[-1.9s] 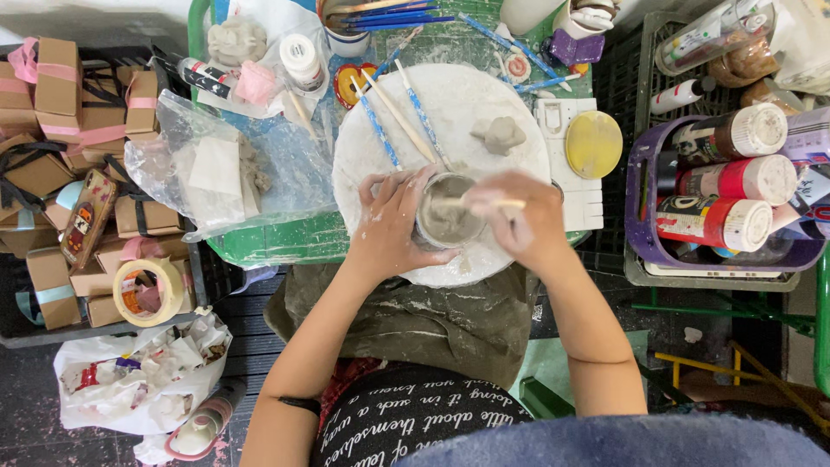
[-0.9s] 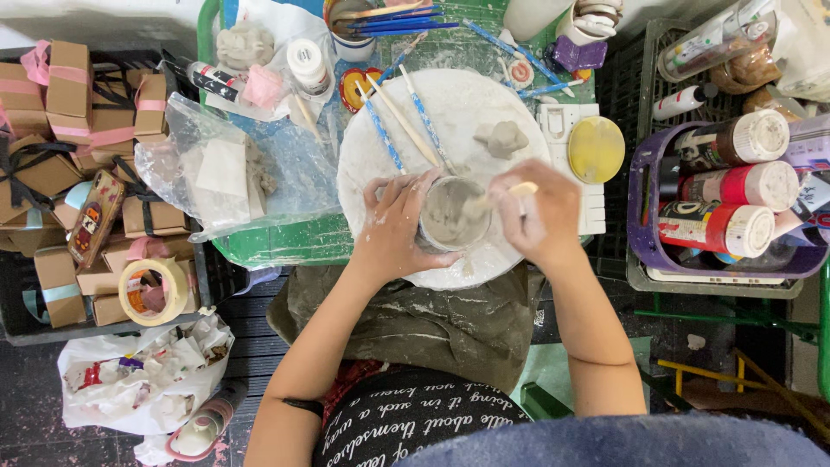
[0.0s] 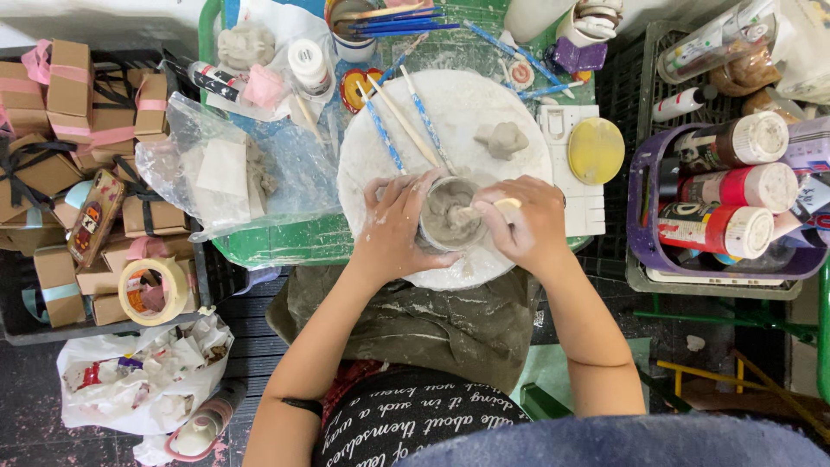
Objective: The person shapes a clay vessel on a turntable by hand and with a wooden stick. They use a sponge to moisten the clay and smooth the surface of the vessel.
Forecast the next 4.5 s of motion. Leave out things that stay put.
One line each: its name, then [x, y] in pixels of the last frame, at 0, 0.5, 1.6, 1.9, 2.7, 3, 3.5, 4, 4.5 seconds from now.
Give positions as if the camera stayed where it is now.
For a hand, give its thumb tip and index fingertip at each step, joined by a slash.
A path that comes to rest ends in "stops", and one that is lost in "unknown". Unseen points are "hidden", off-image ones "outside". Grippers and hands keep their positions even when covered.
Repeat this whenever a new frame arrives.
flat wooden stick: [486, 208] [497, 228] [555, 212] [590, 211] [545, 242] [577, 237] [534, 218] [558, 215] [550, 231]
right hand: [480, 200]/[481, 203] [499, 240]/[492, 229] [575, 203]/[561, 209] [613, 204]/[604, 202] [574, 258]/[576, 256] [609, 234]/[602, 234] [566, 226]/[561, 225] [590, 221]/[584, 218] [574, 234]/[565, 231]

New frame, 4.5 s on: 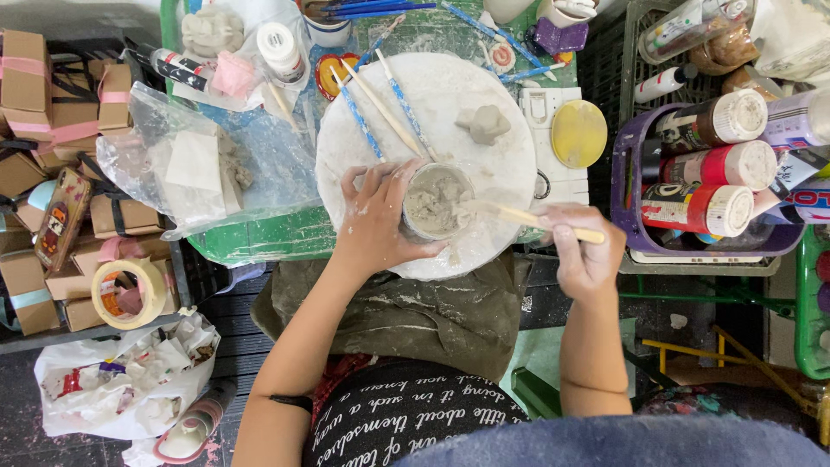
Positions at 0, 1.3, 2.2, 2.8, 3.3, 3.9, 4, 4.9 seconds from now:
small clear jar of grey clay slip: [436, 202] [437, 216] [442, 220] [443, 223] [441, 220] [443, 220] [444, 223] [433, 203]
flat wooden stick: [534, 221] [542, 202] [541, 212] [538, 218] [516, 234] [522, 225] [517, 227] [493, 210]
left hand: [443, 250]/[417, 161] [438, 260]/[425, 176] [435, 261]/[434, 183] [436, 262]/[436, 182] [435, 264]/[434, 179] [435, 262]/[432, 181] [434, 265]/[435, 184] [440, 250]/[415, 162]
right hand: [559, 222]/[550, 220] [593, 204]/[582, 205] [584, 219]/[573, 210] [579, 229]/[568, 216] [555, 255]/[549, 238] [540, 227]/[538, 226] [528, 226]/[528, 225] [519, 218]/[529, 219]

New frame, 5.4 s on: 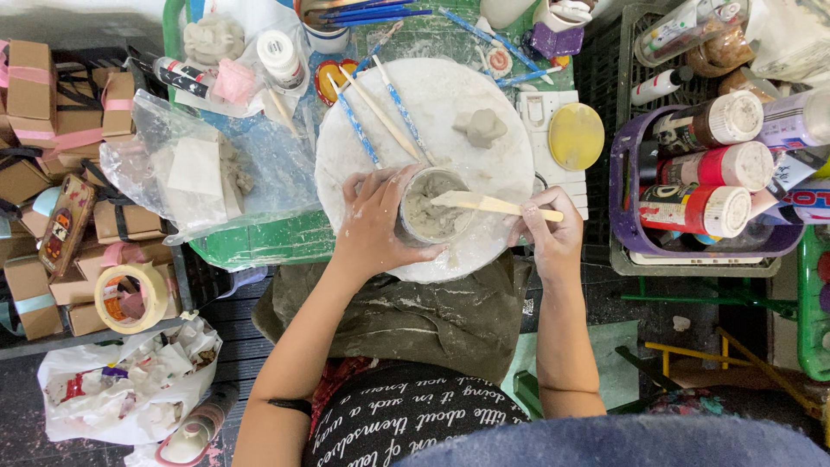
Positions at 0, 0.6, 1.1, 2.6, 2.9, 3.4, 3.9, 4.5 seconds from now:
small clear jar of grey clay slip: [433, 208] [433, 207] [433, 206] [418, 210] [399, 213] [397, 203] [399, 199] [423, 217]
flat wooden stick: [498, 205] [494, 204] [493, 206] [508, 195] [482, 192] [473, 207] [479, 218] [497, 218]
left hand: [440, 251]/[417, 166] [441, 250]/[417, 167] [440, 253]/[416, 167] [425, 250]/[406, 169] [404, 252]/[394, 169] [406, 242]/[386, 161] [413, 236]/[381, 159] [424, 255]/[413, 178]
right hand: [528, 201]/[529, 208] [530, 196]/[531, 206] [525, 199]/[527, 204] [543, 206]/[543, 202] [511, 194]/[510, 191] [505, 213]/[503, 208] [507, 227]/[501, 222] [506, 224]/[522, 224]

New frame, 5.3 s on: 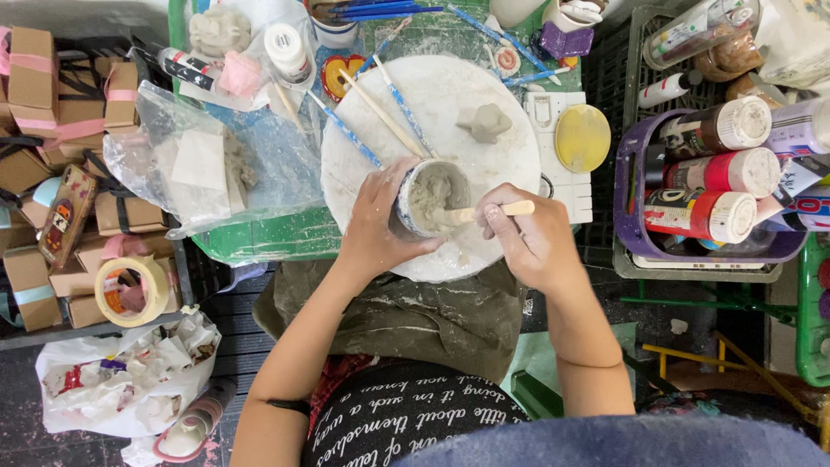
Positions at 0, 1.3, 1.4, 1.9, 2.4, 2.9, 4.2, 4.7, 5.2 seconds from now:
flat wooden stick: [485, 213] [484, 203] [471, 210] [482, 188] [463, 200] [455, 200] [465, 183] [458, 197] [462, 178]
right hand: [490, 206]/[483, 214] [490, 197]/[483, 199] [484, 211]/[473, 210] [480, 183]/[476, 187] [467, 187]/[462, 191] [458, 191]/[451, 194] [460, 183]/[457, 179] [460, 182]/[458, 187] [461, 177]/[458, 178]

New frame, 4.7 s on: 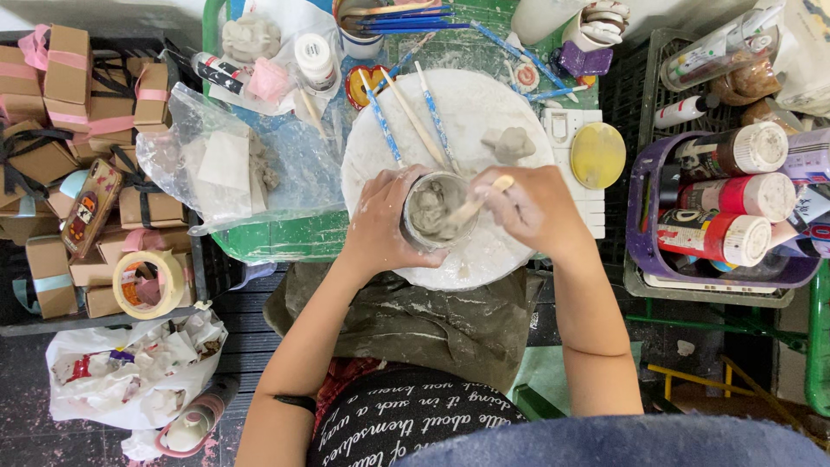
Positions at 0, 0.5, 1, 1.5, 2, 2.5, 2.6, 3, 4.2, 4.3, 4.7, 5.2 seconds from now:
flat wooden stick: [476, 202] [481, 184] [490, 196] [469, 205] [480, 190] [488, 199] [478, 190] [478, 207] [480, 202] [481, 188] [464, 208] [494, 203]
right hand: [479, 188]/[476, 193] [481, 183]/[477, 184] [490, 186]/[484, 192] [476, 196]/[470, 199] [490, 193]/[481, 194] [484, 196]/[482, 194] [480, 196]/[476, 197] [483, 198]/[480, 198] [489, 189]/[485, 192] [481, 188]/[478, 187] [476, 207]/[468, 204] [509, 195]/[496, 201]

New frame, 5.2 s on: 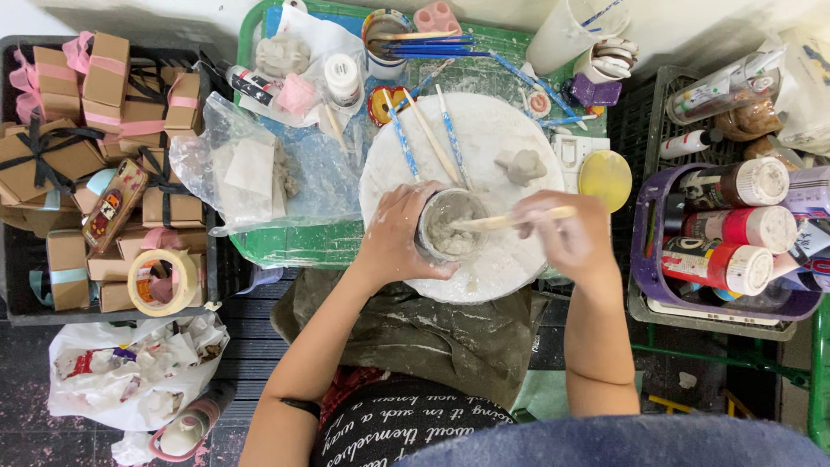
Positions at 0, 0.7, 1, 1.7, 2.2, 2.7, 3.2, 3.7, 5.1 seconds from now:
flat wooden stick: [514, 219] [511, 204] [502, 234] [513, 204] [513, 204] [513, 204] [513, 204] [502, 224] [483, 230]
left hand: [453, 265]/[441, 186] [453, 268]/[442, 191] [453, 268]/[441, 189] [482, 253]/[455, 195] [480, 255]/[461, 183] [456, 269]/[425, 175] [457, 259]/[423, 176] [455, 265]/[434, 182] [455, 266]/[429, 182]
right hand: [528, 212]/[515, 218] [519, 201]/[513, 201] [506, 234]/[503, 235] [471, 275]/[469, 246] [467, 273]/[481, 246] [485, 265]/[495, 240] [479, 269]/[480, 265] [493, 218]/[493, 217] [484, 234]/[480, 227]

